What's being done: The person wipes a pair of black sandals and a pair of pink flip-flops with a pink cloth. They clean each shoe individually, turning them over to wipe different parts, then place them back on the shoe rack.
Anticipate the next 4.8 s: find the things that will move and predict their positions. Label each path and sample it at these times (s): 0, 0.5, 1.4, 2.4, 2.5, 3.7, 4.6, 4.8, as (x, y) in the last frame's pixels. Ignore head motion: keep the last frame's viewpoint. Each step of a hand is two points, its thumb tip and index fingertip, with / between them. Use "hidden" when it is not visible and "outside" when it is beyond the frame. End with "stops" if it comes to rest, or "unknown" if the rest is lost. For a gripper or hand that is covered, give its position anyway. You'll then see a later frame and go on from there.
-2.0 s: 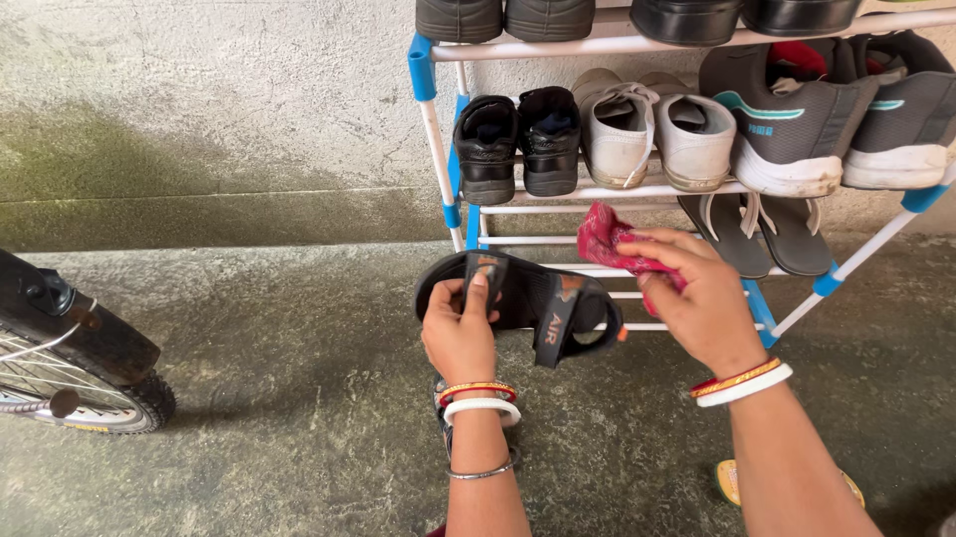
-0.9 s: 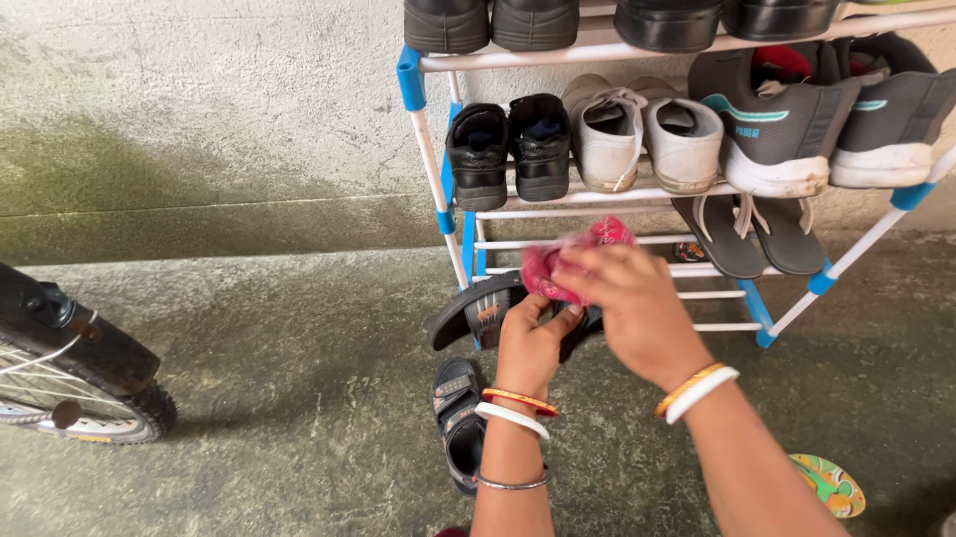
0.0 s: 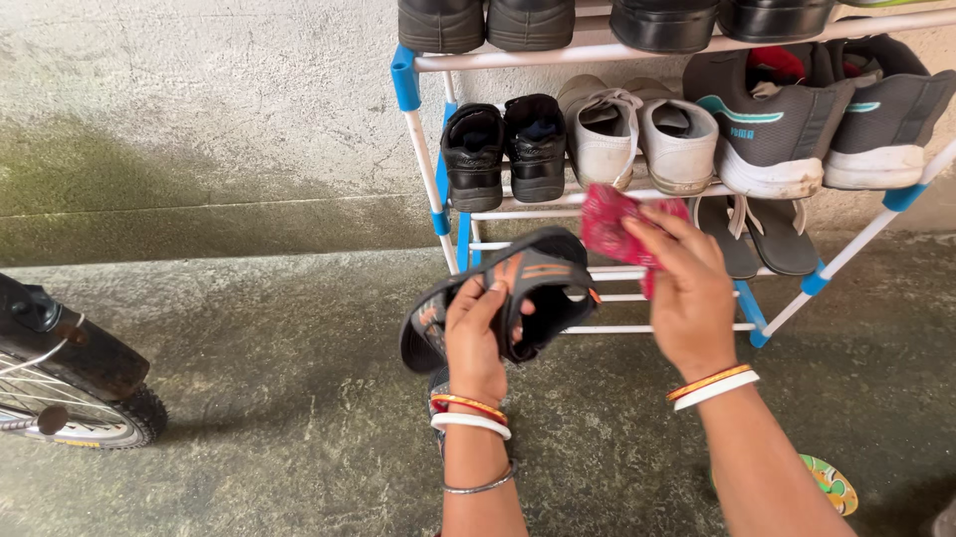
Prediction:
black sandal with grey and orange straps: (505, 291) (498, 301) (481, 295) (512, 293) (517, 286) (479, 333) (505, 318) (525, 314)
pink patterned cloth: (621, 228) (645, 264) (558, 266) (571, 271) (571, 287) (538, 262) (627, 253) (584, 275)
left hand: (496, 280)/(510, 278) (482, 281)/(495, 286) (526, 285)/(536, 271) (501, 275)/(524, 268) (499, 278)/(521, 272) (478, 274)/(537, 241) (544, 288)/(545, 297) (581, 312)/(560, 314)
right hand: (673, 276)/(633, 226) (686, 282)/(634, 272) (609, 302)/(553, 278) (610, 305)/(581, 272) (566, 345)/(571, 290) (550, 322)/(539, 274) (650, 268)/(633, 252) (595, 330)/(585, 277)

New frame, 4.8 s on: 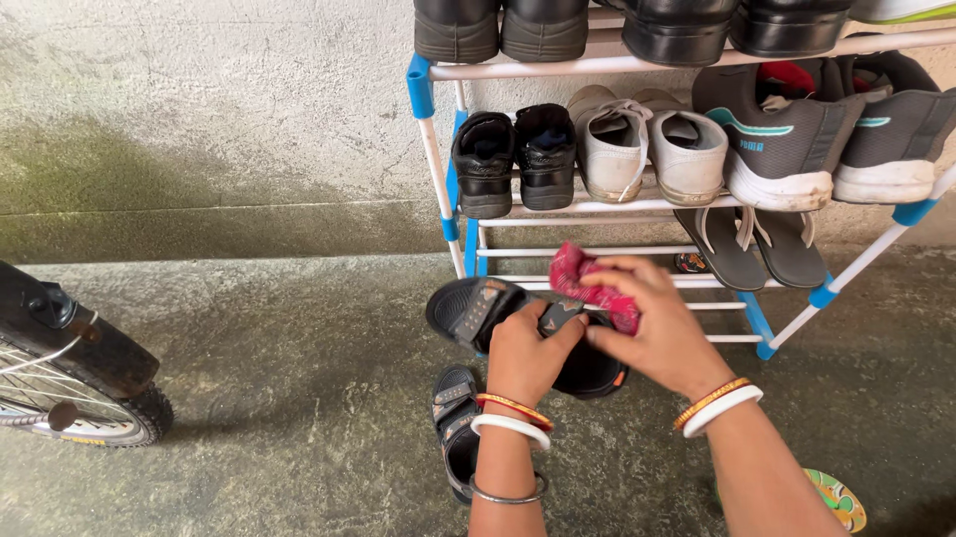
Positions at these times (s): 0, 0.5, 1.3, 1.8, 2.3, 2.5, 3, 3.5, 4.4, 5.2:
black sandal with grey and orange straps: (526, 321) (588, 230) (550, 271) (582, 284) (519, 281) (516, 279) (569, 309) (532, 313) (487, 287) (564, 348)
pink patterned cloth: (586, 283) (630, 264) (603, 339) (546, 265) (548, 332) (604, 350) (535, 291) (564, 271) (579, 294) (567, 287)
left hand: (582, 320)/(560, 321) (610, 284)/(602, 279) (497, 297)/(528, 312) (513, 293)/(542, 315) (469, 285)/(490, 304) (492, 279)/(524, 303) (587, 342)/(591, 330) (581, 340)/(586, 332) (393, 305)/(479, 251) (551, 295)/(534, 336)
right hand: (595, 338)/(586, 285) (625, 300)/(632, 294) (580, 370)/(573, 328) (589, 307)/(558, 266) (584, 361)/(554, 351) (643, 356)/(607, 345) (595, 322)/(544, 299) (623, 304)/(573, 269) (626, 309)/(584, 282) (591, 311)/(575, 268)

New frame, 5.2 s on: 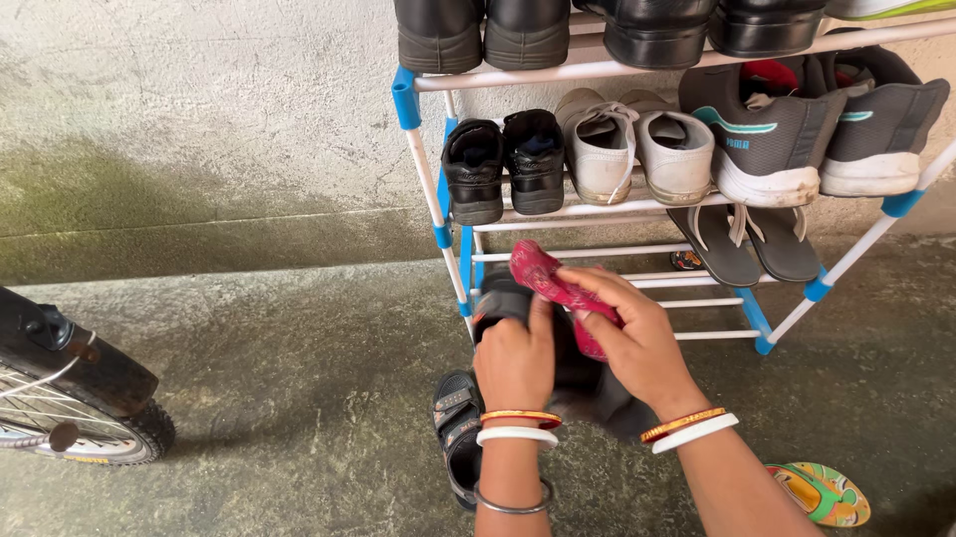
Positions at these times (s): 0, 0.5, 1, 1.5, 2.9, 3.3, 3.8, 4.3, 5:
black sandal with grey and orange straps: (559, 351) (524, 266) (538, 337) (553, 334) (519, 317) (540, 334) (525, 330) (525, 305) (530, 302)
pink patterned cloth: (559, 291) (524, 303) (523, 285) (575, 252) (579, 307) (540, 291) (525, 291) (597, 304) (600, 264)
left hand: (543, 299)/(529, 340) (474, 294)/(504, 268) (472, 299)/(521, 271) (511, 288)/(544, 280) (491, 305)/(432, 271) (492, 287)/(484, 275) (496, 298)/(502, 300) (440, 303)/(463, 284) (527, 299)/(548, 294)
right hand: (583, 314)/(566, 272) (552, 346)/(514, 310) (565, 325)/(528, 292) (606, 295)/(584, 254) (617, 322)/(581, 286) (581, 325)/(539, 290) (567, 333)/(524, 291) (598, 350)/(589, 293) (652, 287)/(605, 264)

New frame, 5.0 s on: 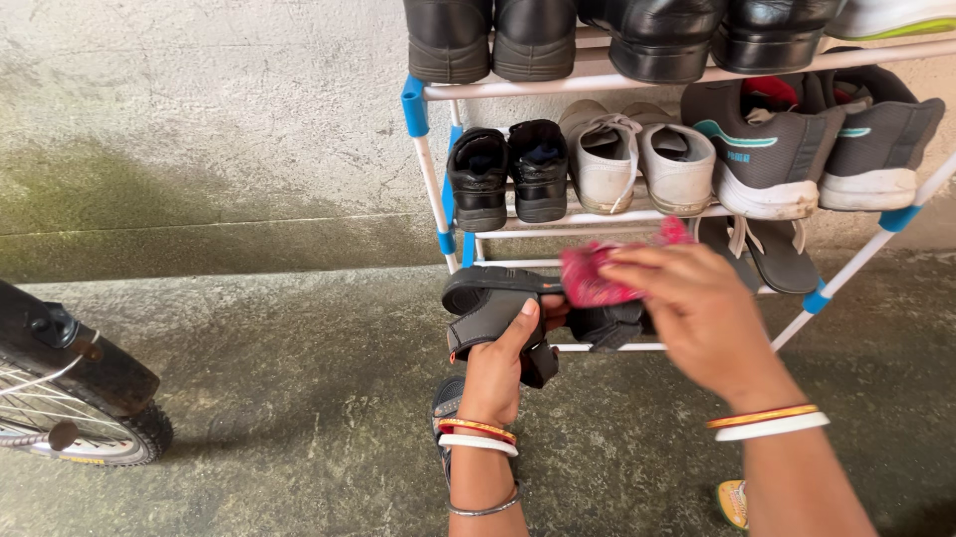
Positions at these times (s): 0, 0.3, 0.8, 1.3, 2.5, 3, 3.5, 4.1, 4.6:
black sandal with grey and orange straps: (535, 309) (532, 301) (534, 301) (566, 309) (475, 280) (491, 284) (518, 281) (546, 295) (538, 283)
pink patterned cloth: (605, 273) (645, 283) (644, 265) (678, 239) (539, 314) (602, 277) (619, 283) (625, 268) (597, 334)
left hand: (531, 306)/(552, 302) (513, 299)/(540, 298) (500, 297)/(537, 292) (523, 302)/(584, 290) (373, 332)/(452, 261) (400, 320)/(463, 265) (430, 309)/(492, 259) (462, 305)/(527, 266) (446, 303)/(508, 262)
right hand: (655, 296)/(610, 273) (696, 301)/(643, 287) (670, 297)/(639, 260) (671, 260)/(675, 229) (586, 340)/(543, 312) (640, 302)/(604, 276) (638, 310)/(620, 277) (648, 290)/(629, 262) (600, 315)/(592, 294)

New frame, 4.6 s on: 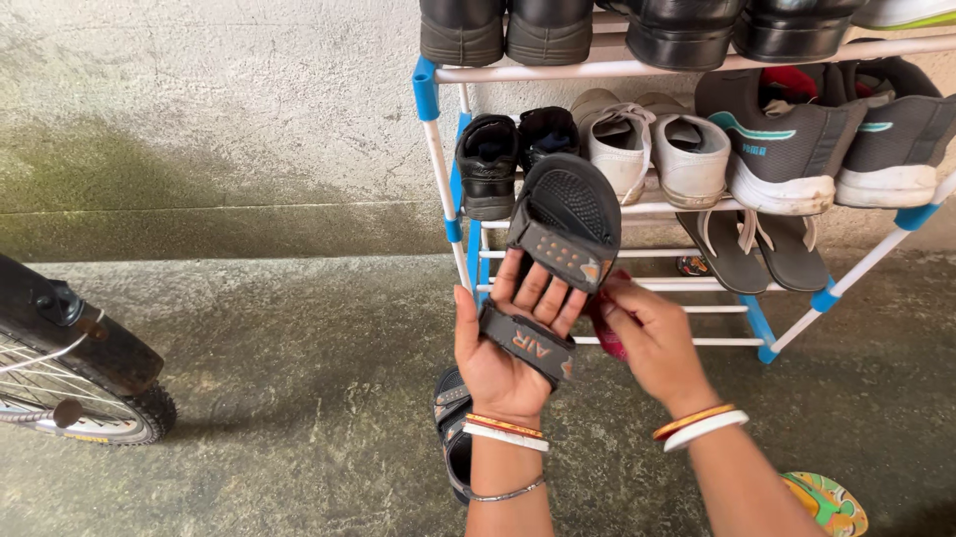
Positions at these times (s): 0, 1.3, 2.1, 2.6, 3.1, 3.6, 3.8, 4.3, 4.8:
black sandal with grey and orange straps: (550, 274) (521, 277) (541, 305) (509, 270) (476, 284) (472, 292) (484, 282) (492, 313) (514, 355)
pink patterned cloth: (606, 328) (612, 276) (559, 252) (511, 288) (534, 300) (532, 335) (490, 335) (530, 348) (566, 336)
left hand: (456, 292)/(519, 252) (436, 302)/(496, 253) (462, 295)/(522, 253) (444, 302)/(489, 264) (403, 322)/(452, 270) (398, 329)/(446, 275) (410, 323)/(460, 275) (436, 343)/(473, 306) (530, 323)/(558, 314)
right hand: (610, 309)/(602, 288) (644, 306)/(622, 274) (597, 306)/(570, 268) (558, 335)/(520, 304) (571, 343)/(541, 308) (573, 356)/(541, 337) (538, 374)/(510, 345) (540, 378)/(534, 335) (575, 358)/(567, 326)

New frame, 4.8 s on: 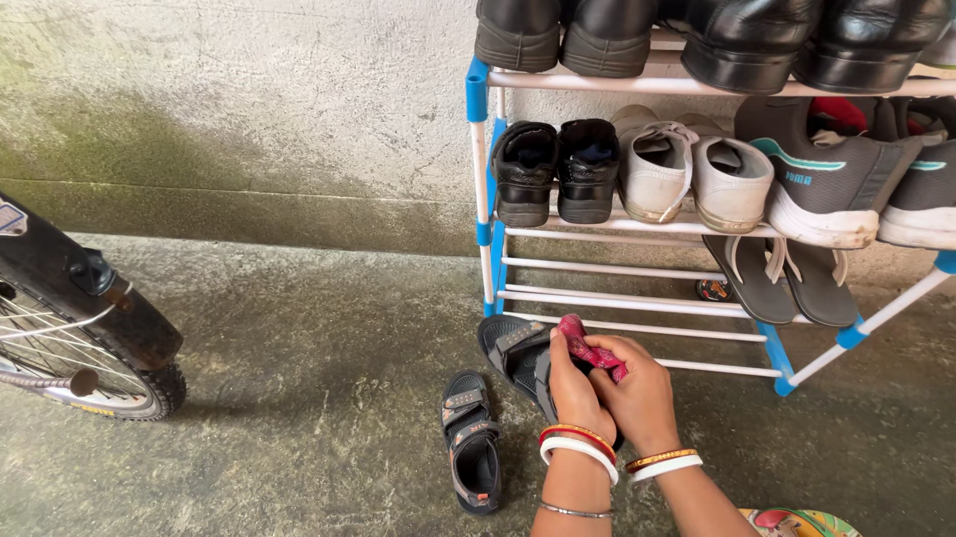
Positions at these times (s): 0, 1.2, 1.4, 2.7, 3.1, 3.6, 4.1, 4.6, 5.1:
black sandal with grey and orange straps: (532, 364) (474, 303) (464, 313) (570, 295) (582, 311) (566, 362) (557, 403) (598, 407) (690, 381)
pink patterned cloth: (589, 349) (522, 342) (566, 360) (639, 294) (616, 413) (619, 463) (649, 498) stops
left hand: (552, 333)/(580, 326) (447, 353)/(482, 311) (419, 351)/(456, 318) (500, 309)/(552, 325) (520, 309)/(566, 331) (558, 356)/(590, 372) (572, 373)/(584, 395) (670, 397)/(646, 404) (696, 393)/(635, 366)
right hand: (596, 372)/(590, 339) (573, 378)/(534, 342) (606, 367)/(562, 348) (648, 347)/(641, 305) (630, 433)/(617, 405) (627, 480)/(623, 459) (606, 438)/(599, 438) (647, 415)/(644, 433) (740, 406)/(720, 402)

